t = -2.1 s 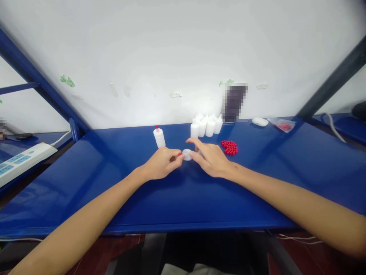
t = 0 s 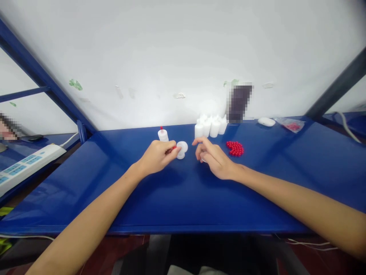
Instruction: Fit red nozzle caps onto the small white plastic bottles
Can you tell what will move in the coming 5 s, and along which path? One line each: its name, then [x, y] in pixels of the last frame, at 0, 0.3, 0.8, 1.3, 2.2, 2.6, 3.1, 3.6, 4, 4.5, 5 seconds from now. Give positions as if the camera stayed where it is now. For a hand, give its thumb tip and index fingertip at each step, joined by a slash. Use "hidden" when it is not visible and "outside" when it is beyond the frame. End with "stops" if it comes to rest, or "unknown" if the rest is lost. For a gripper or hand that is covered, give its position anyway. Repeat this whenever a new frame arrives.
white plastic nozzle lid: hidden hidden [201, 155] [198, 167] hidden hidden hidden [179, 142] [181, 145] stops
left hand: [179, 149]/[167, 157] [181, 148]/[166, 156] [182, 147]/[170, 156] [197, 171]/[185, 169] [199, 174]/[186, 173] [201, 175]/[188, 173] [195, 167]/[188, 170] [174, 136]/[167, 149] [179, 140]/[170, 150] [182, 141]/[174, 147] [196, 157]/[195, 158]
right hand: [202, 155]/[192, 147] [197, 152]/[194, 158] [196, 157]/[191, 153] [190, 171]/[194, 172] [191, 172]/[196, 180] [192, 173]/[208, 176] [191, 167]/[196, 174] [195, 152]/[193, 155] [197, 157]/[194, 161] [196, 161]/[194, 165] [197, 153]/[199, 163]

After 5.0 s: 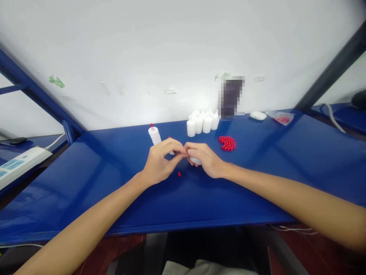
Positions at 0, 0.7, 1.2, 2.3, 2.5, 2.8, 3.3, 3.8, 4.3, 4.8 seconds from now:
white plastic nozzle lid: [195, 160] hidden hidden [169, 135] [170, 139] [170, 142] [166, 141] stops
white plastic nozzle lid: hidden hidden hidden hidden hidden hidden [197, 158] [198, 160] [196, 163] [184, 151]
small red nozzle cap: [179, 174] [179, 174] [179, 174] [179, 174] [179, 174] [178, 173] [183, 146] [187, 153] [189, 160] [177, 149]
left hand: [187, 154]/[186, 155] [187, 157]/[189, 157] [189, 162]/[194, 157] [166, 132]/[166, 129] [169, 135]/[171, 132] [170, 136]/[172, 128] [175, 152]/[183, 148] [182, 155]/[185, 151] [186, 162]/[188, 161] [194, 166]/[186, 165]
right hand: [188, 150]/[191, 160] [182, 158]/[180, 161] [188, 158]/[187, 162] [181, 177]/[184, 170] [181, 177]/[183, 175] [181, 175]/[179, 172] [186, 146]/[184, 150] [187, 152]/[186, 153] [187, 151]/[182, 153] [189, 165]/[178, 159]

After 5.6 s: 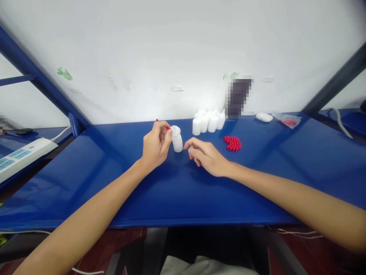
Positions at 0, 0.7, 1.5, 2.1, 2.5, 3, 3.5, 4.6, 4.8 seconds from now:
white plastic nozzle lid: [178, 149] [178, 149] [178, 149] [178, 149] [178, 149] [178, 149] [178, 149] [175, 143] [171, 140]
white plastic nozzle lid: [178, 146] [178, 146] [178, 146] [178, 146] [178, 146] [178, 146] [178, 146] [174, 139] [171, 137]
white plastic nozzle lid: [177, 143] [177, 143] [177, 143] [177, 143] [177, 143] [177, 143] [177, 143] [175, 136] [171, 134]
white plastic nozzle lid: [177, 139] [177, 139] [177, 139] [177, 139] [177, 139] [177, 139] [177, 139] [174, 133] [170, 130]
small red nozzle cap: [168, 128] [172, 126] [169, 122] [172, 120] [174, 121] [174, 121] [174, 121] [173, 122] [169, 121]
stack of white nozzle lids: [196, 127] [196, 127] [196, 127] [196, 127] [196, 127] [197, 126] [194, 130] [195, 145] [194, 145]
left hand: [171, 132]/[169, 131] [174, 130]/[174, 128] [170, 126]/[172, 125] [170, 122]/[176, 121] [171, 122]/[176, 122] [175, 137]/[173, 145] [187, 153]/[177, 160] [172, 140]/[177, 132] [169, 137]/[174, 129]
right hand: [189, 150]/[185, 151] [189, 159]/[179, 149] [186, 163]/[175, 147] [187, 163]/[174, 151] [187, 163]/[174, 152] [201, 139]/[193, 132] [197, 139]/[189, 127] [197, 140]/[193, 137] [195, 142]/[190, 138]

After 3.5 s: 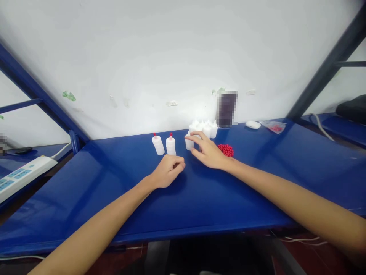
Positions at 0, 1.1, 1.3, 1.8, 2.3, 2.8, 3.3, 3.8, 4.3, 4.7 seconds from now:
stack of white nozzle lids: [189, 141] [191, 155] [190, 156] [187, 169] [188, 192] [192, 219] [190, 209] [194, 197] [196, 192] [193, 193]
left hand: [184, 164]/[175, 171] [169, 151]/[174, 143] [166, 148]/[171, 141] [178, 157]/[181, 152] [190, 157]/[186, 163] [235, 160]/[216, 156] [233, 158]/[216, 158] [231, 158]/[218, 158] [226, 157]/[217, 160] [226, 156]/[218, 159]
right hand: [193, 149]/[185, 139] [193, 151]/[188, 147] [191, 153]/[186, 148] [187, 173]/[184, 171] [191, 196]/[187, 195] [193, 218]/[187, 211] [188, 209]/[183, 203] [194, 196]/[186, 194] [196, 192]/[188, 190] [193, 194]/[187, 191]

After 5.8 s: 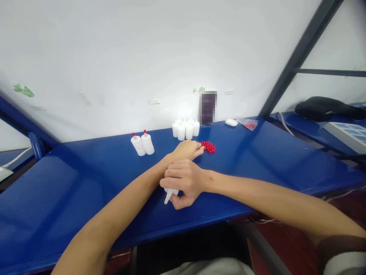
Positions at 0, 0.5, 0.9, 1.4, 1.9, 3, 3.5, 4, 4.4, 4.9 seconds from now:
stack of white nozzle lids: [170, 192] [173, 167] [174, 159] [174, 152] [175, 159] [180, 162] [179, 159] stops
white plastic nozzle lid: hidden hidden hidden hidden hidden hidden [149, 163] [139, 159] [139, 162] [139, 162]
left hand: [203, 147]/[195, 155] [173, 146]/[164, 156] [170, 145]/[163, 157] [163, 143]/[155, 157] [168, 156]/[159, 165] [176, 168]/[168, 172] [151, 161]/[137, 162] [142, 156]/[128, 163] [144, 152]/[130, 160] [177, 164]/[166, 171]
right hand: [170, 192]/[163, 190] [170, 171]/[165, 168] [170, 162]/[166, 160] [170, 154]/[169, 156] [171, 155]/[169, 163] [171, 167]/[181, 167] [170, 160]/[173, 164] [168, 162]/[173, 166] [167, 162]/[173, 167] [174, 153]/[180, 165]

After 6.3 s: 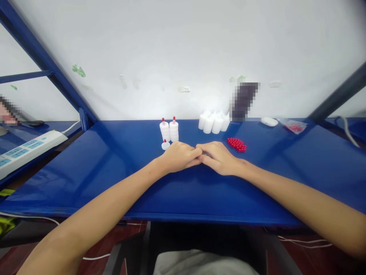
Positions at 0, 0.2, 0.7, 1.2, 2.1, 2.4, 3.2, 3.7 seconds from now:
stack of white nozzle lids: hidden hidden hidden [200, 163] [207, 151] [207, 150] hidden hidden
white plastic nozzle lid: hidden hidden [177, 136] [165, 141] stops
left hand: [203, 158]/[193, 157] [202, 157]/[192, 156] [179, 131]/[165, 140] [169, 138]/[155, 143] [206, 151]/[202, 159] [206, 154]/[196, 159] [212, 163]/[194, 158] [213, 166]/[194, 161]
right hand: [199, 157]/[205, 160] [198, 155]/[203, 158] [199, 147]/[191, 143] [191, 154]/[197, 162] [203, 131]/[203, 149] [200, 132]/[198, 148] [199, 142]/[205, 157] [200, 161]/[202, 164]

